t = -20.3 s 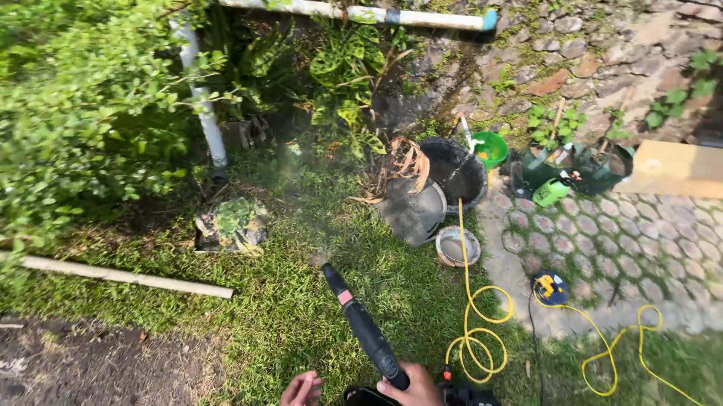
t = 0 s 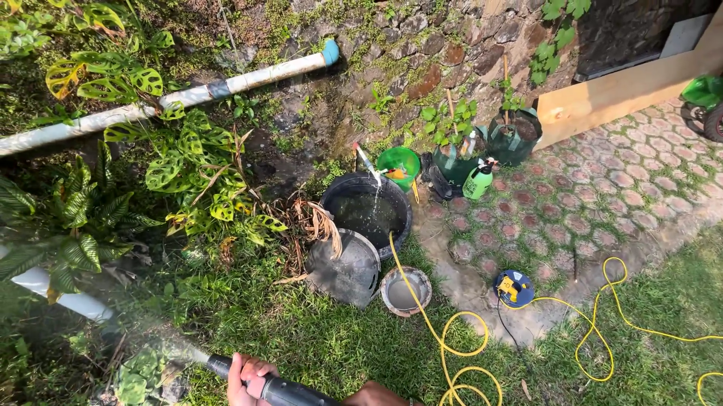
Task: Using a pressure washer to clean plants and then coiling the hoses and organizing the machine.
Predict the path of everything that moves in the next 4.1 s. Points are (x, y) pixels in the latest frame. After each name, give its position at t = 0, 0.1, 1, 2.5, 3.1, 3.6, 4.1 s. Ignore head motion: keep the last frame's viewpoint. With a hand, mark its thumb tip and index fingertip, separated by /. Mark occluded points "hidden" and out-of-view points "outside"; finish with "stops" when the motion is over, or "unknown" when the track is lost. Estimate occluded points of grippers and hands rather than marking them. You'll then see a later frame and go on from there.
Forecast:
black pressure washer spray gun: (287, 394) (292, 393) (300, 401) (320, 384) (323, 380) (325, 379) (349, 358)
left hand: (233, 354)/(238, 365) (238, 351)/(243, 363) (225, 350)/(239, 362) (252, 329)/(256, 345) (261, 321)/(263, 337) (262, 321)/(267, 336) (238, 342)/(285, 315)

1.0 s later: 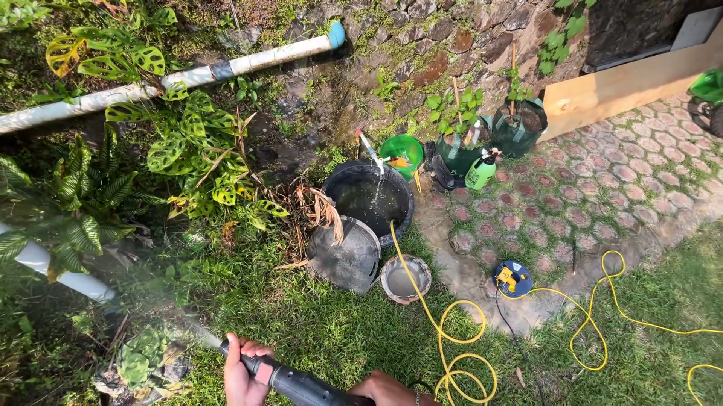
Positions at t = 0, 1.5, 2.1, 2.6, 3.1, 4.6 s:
black pressure washer spray gun: (300, 387) (320, 371) (323, 367) (326, 366) (349, 346) (364, 366)
left hand: (226, 336)/(240, 348) (253, 316)/(257, 332) (262, 309)/(264, 324) (263, 309)/(268, 324) (240, 328)/(286, 302) (329, 307)/(332, 315)
right hand: outside (370, 394)/(369, 396) (371, 386)/(373, 393) (375, 393)/(373, 395) (385, 398)/(380, 379) outside

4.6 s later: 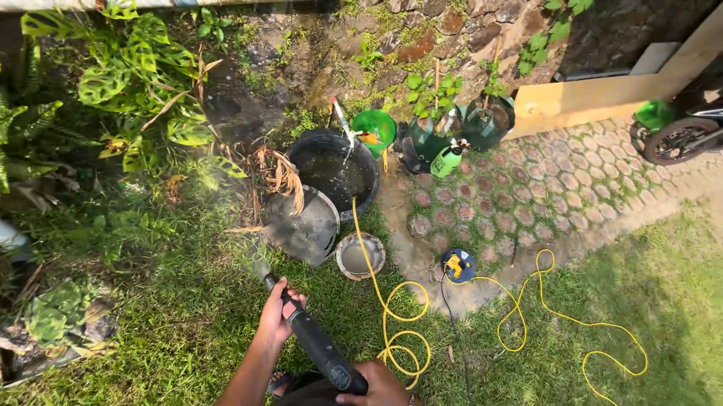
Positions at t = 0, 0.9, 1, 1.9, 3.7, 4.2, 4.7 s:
black pressure washer spray gun: (315, 339) (311, 330) (310, 325) (308, 324) hidden hidden (302, 237)
left hand: (284, 278)/(287, 286) (255, 299)/(281, 305) (253, 301)/(279, 305) (266, 289)/(291, 292) unknown
right hand: (340, 402)/(349, 385) (335, 384)/(338, 364) (332, 378)/(339, 357) (329, 375)/(342, 362) unknown

